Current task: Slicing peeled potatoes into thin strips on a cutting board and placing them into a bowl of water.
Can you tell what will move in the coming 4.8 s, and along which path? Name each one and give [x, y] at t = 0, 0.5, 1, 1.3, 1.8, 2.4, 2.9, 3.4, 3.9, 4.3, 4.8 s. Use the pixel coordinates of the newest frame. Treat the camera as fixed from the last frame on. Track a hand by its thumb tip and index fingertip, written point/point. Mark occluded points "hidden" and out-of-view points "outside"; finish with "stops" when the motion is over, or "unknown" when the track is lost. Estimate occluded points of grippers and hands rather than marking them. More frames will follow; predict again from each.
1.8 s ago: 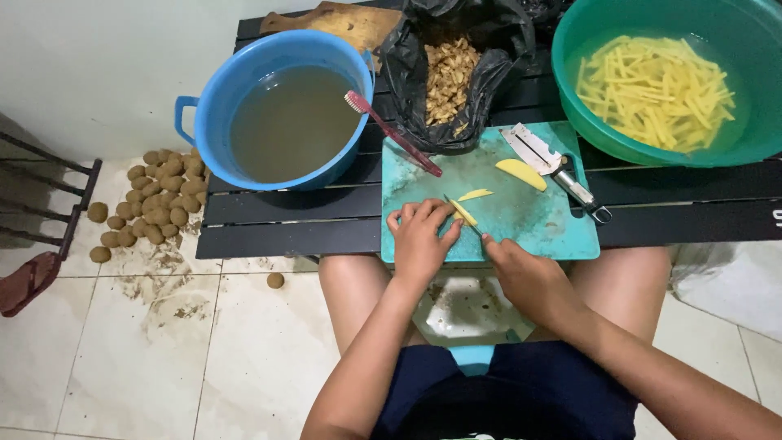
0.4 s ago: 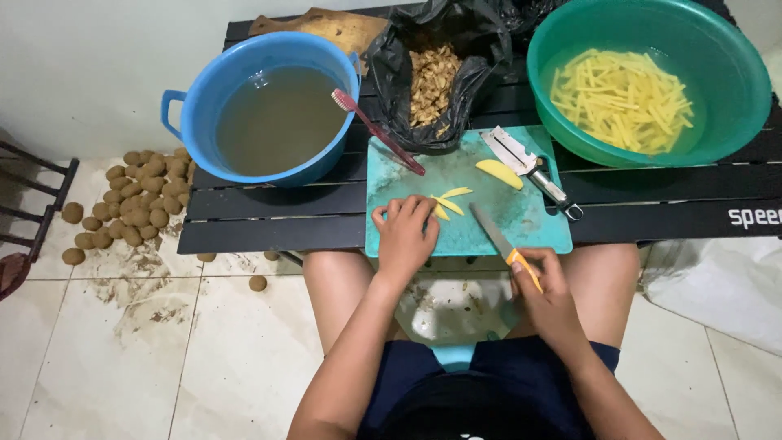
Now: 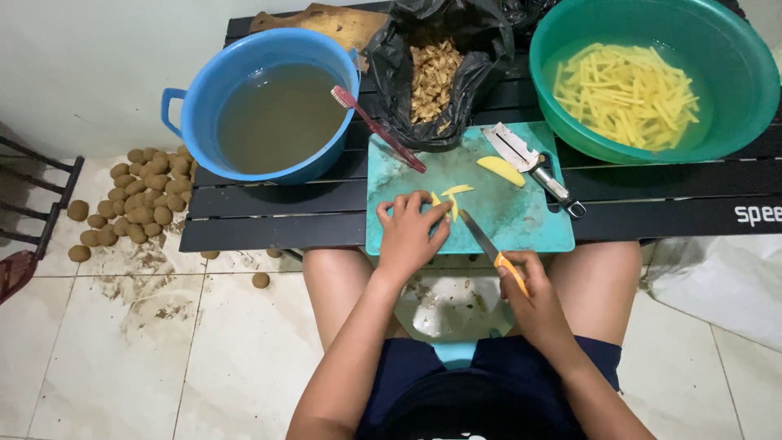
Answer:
orange-handled knife: [495, 253] [499, 222] [491, 226] [494, 248] [485, 241] [485, 248] [463, 226] [458, 225] [454, 228] [463, 244] [479, 242]
thin potato strip: [453, 207] [458, 207] [460, 208] [458, 206] [458, 206] [458, 206] [468, 199] stops
left hand: [443, 221]/[446, 209] [454, 227]/[449, 217] [456, 230]/[458, 216] [440, 221]/[440, 204] [438, 219]/[435, 205] [437, 215]/[434, 206] [440, 214]/[435, 206] [441, 215]/[436, 206] [440, 214]/[435, 206] [440, 214]/[436, 205] [432, 212]/[432, 208]
right hand: [505, 270]/[502, 257] [506, 241]/[506, 226] [498, 245]/[498, 231] [507, 267]/[501, 252] [499, 263]/[495, 244] [495, 268]/[492, 250] [473, 250]/[469, 232] [465, 250]/[462, 237] [458, 256]/[455, 240] [470, 284]/[464, 267] [490, 261]/[492, 245]

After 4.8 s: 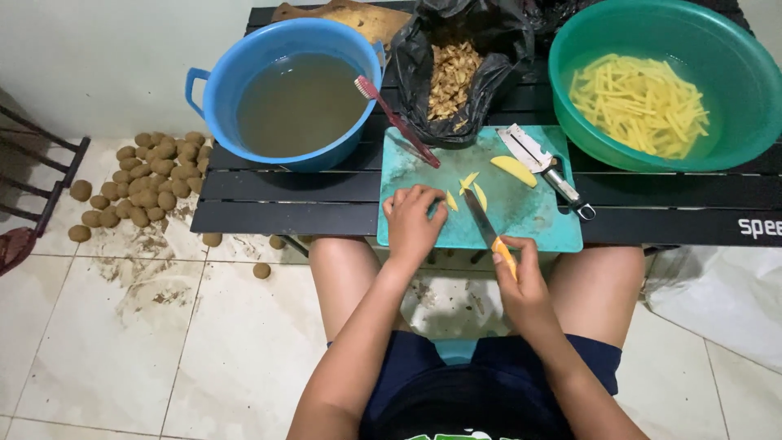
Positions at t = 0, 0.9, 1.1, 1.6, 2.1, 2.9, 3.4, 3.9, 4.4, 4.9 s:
orange-handled knife: [490, 236] [467, 226] [469, 228] [498, 240] [507, 234] [501, 236] [498, 235] [501, 245] [518, 202] [520, 219]
small peeled potato slice: [451, 200] [450, 199] [450, 199] [458, 199] [466, 192] [465, 203] [463, 206] [459, 194] hidden hidden
left hand: [444, 206]/[443, 201] [450, 204]/[446, 204] [450, 204]/[447, 205] [447, 202]/[446, 203] [466, 197]/[461, 189] [461, 194]/[469, 187] [463, 221]/[463, 204] [451, 201]/[449, 194] [462, 192]/[460, 177] [465, 180]/[476, 171]
right hand: [500, 255]/[502, 240] [472, 254]/[463, 240] [472, 258]/[466, 239] [514, 261]/[514, 248] [519, 249]/[517, 238] [513, 247]/[508, 235] [509, 247]/[506, 234] [518, 261]/[513, 248] [527, 214]/[523, 201] [533, 237]/[527, 221]

